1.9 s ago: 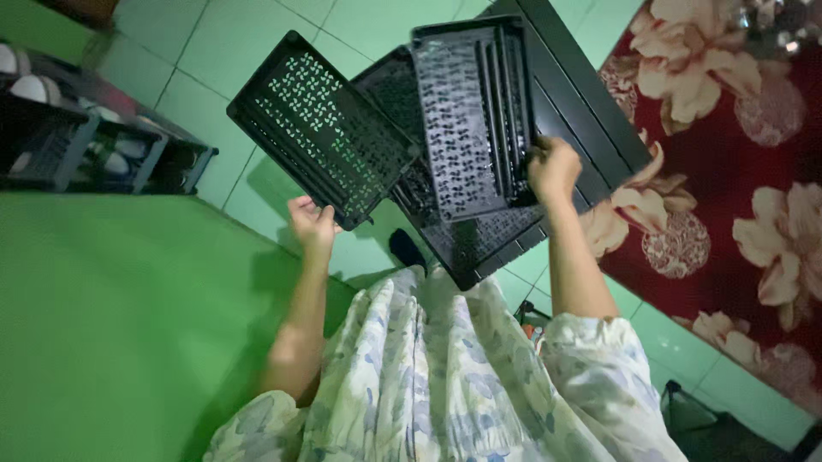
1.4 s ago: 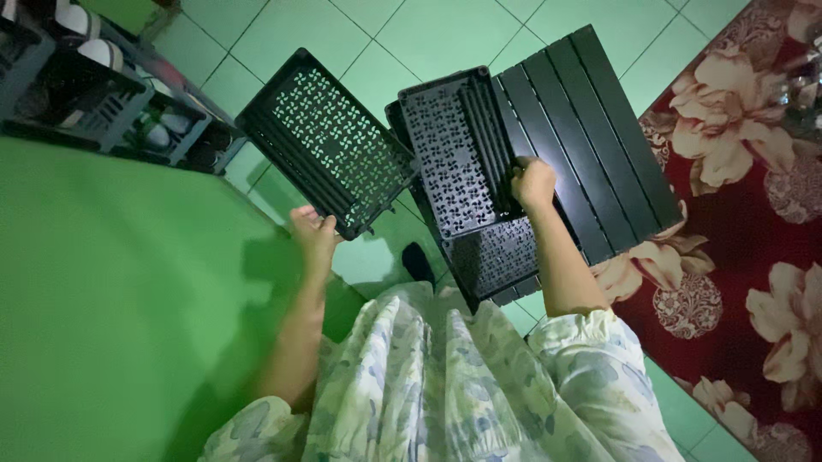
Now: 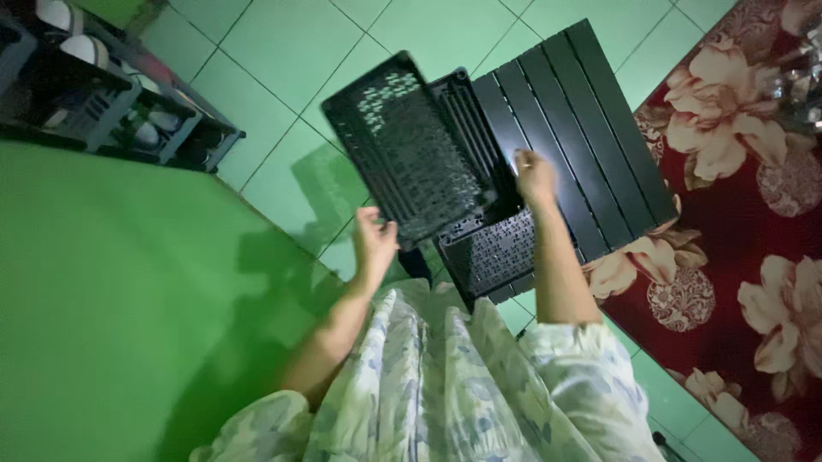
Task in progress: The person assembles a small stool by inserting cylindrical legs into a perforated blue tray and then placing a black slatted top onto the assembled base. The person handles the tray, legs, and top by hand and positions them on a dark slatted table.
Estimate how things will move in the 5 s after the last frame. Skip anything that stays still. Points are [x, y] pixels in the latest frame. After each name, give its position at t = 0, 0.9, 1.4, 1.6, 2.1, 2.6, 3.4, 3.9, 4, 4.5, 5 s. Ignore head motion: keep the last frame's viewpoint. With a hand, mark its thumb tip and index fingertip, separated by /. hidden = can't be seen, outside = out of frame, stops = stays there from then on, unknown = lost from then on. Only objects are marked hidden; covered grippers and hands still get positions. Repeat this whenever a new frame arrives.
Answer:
black perforated tray with rods: [407, 149] [443, 156] [447, 158] [448, 157] [446, 153] [443, 156] [443, 156] [443, 156] [443, 156] hidden hidden
empty black perforated tray: [496, 252] [496, 252] [496, 252] [496, 252] [496, 252] [496, 252] [538, 264] [638, 218] [608, 183] [426, 158] [425, 152]
left hand: [393, 222]/[377, 210] [435, 222]/[419, 213] [435, 218]/[424, 210] [438, 219]/[430, 211] [438, 218]/[424, 205] [426, 223]/[404, 212] [412, 225]/[390, 211] [407, 216]/[393, 200] [407, 216]/[398, 202] [415, 219]/[400, 203] [419, 224]/[407, 207]
right hand: [517, 151]/[520, 151] [518, 190]/[514, 174] [513, 193]/[516, 189] [519, 189]/[519, 189] [516, 183]/[520, 182] [555, 232]/[571, 235] [527, 298]/[537, 294] [638, 270]/[651, 264] [629, 231]/[642, 225] [496, 168]/[496, 159] [492, 166]/[491, 157]

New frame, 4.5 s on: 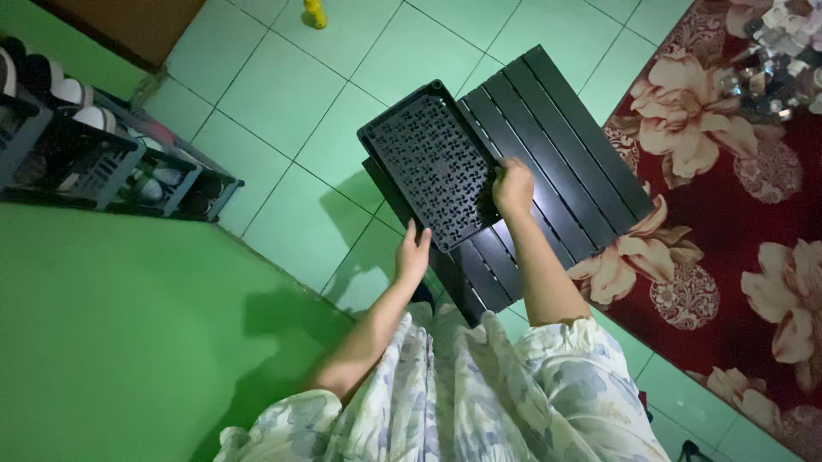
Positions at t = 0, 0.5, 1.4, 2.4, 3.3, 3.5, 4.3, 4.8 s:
empty black perforated tray: [434, 164] [430, 163] [435, 162] [427, 225] [427, 219] [425, 220] [484, 187] [474, 178]
left hand: [427, 229]/[411, 217] [432, 234]/[419, 221] [371, 191]/[347, 177] [380, 174]/[377, 160] [375, 173]/[376, 164] [373, 177]/[382, 169] [427, 126]/[437, 113] [423, 122]/[430, 113]
right hand: [499, 170]/[497, 162] [495, 169]/[492, 161] [491, 262]/[511, 257] [459, 284]/[460, 283] [461, 281]/[455, 272] [460, 281]/[453, 269] [519, 263]/[508, 252] [508, 241]/[497, 231]

